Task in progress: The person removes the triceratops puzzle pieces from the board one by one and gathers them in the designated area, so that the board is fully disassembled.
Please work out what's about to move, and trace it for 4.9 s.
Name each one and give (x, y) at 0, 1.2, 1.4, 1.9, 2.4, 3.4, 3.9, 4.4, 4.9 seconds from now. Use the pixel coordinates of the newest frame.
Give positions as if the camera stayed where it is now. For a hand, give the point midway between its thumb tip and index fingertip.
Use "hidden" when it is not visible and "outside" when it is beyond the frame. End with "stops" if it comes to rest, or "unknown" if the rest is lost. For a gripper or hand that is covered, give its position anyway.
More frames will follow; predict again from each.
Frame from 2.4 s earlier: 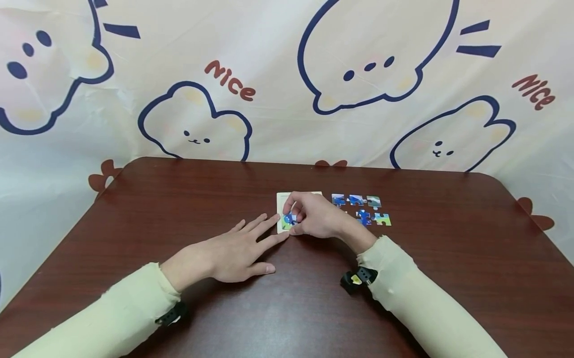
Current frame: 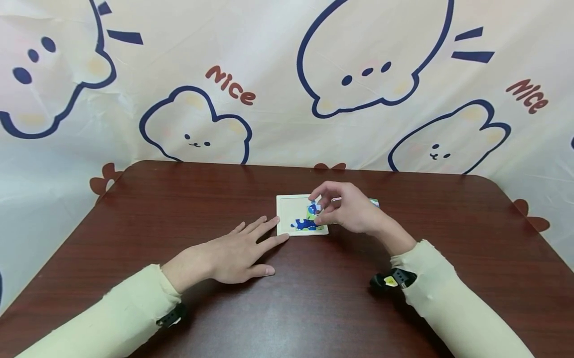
blue and green puzzle piece: (315, 211) (344, 238) stops
right hand: (306, 211) (337, 237) (337, 236) (320, 225) (297, 222) stops

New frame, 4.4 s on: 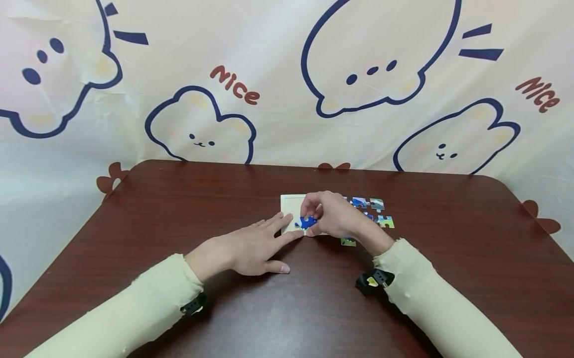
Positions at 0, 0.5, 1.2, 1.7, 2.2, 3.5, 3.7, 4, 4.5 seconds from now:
mostly blue puzzle piece: (307, 223) (307, 223) (308, 222) (308, 219) (310, 219) (360, 227) (369, 234) (372, 239) (370, 244)
right hand: (299, 226) (299, 226) (299, 225) (299, 221) (302, 220) (351, 228) (358, 235) (362, 241) (343, 231)

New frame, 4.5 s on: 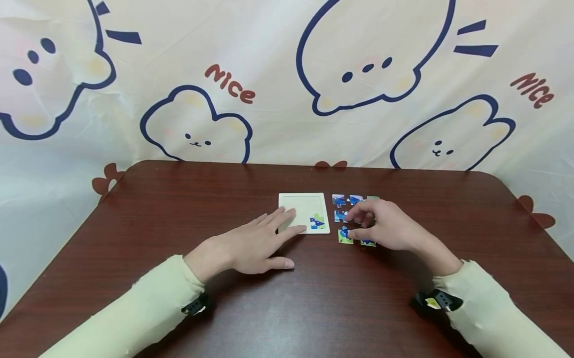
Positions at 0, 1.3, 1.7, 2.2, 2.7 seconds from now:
right hand: (341, 229) (310, 226) stops

